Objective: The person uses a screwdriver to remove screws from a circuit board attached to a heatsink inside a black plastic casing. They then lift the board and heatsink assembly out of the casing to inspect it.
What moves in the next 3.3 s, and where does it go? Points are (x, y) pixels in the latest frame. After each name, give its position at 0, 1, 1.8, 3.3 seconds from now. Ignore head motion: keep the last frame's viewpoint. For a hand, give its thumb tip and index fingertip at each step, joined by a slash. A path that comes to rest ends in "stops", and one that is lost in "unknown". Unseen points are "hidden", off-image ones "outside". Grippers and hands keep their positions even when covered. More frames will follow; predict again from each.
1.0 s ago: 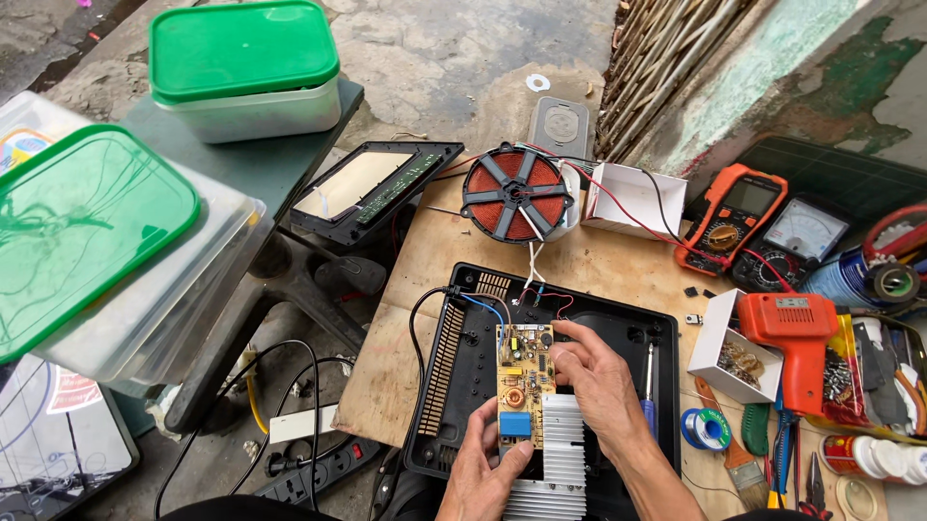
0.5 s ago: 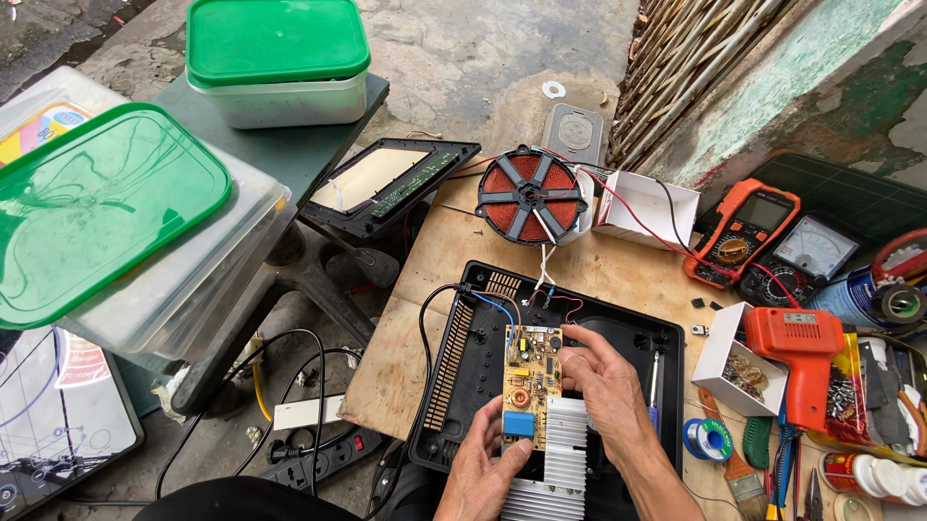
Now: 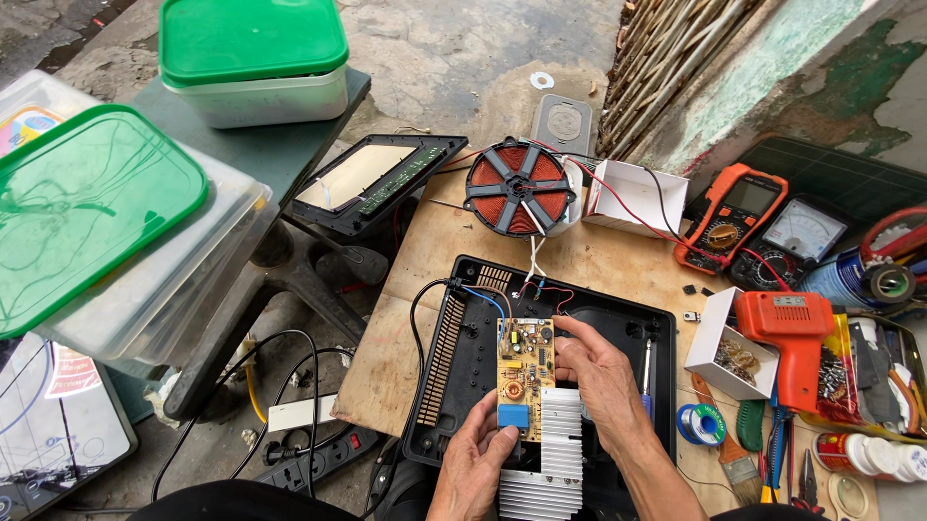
right hand: (561, 342)/(548, 319) (551, 348)/(544, 323) (553, 352)/(544, 322) (584, 346)/(564, 347)

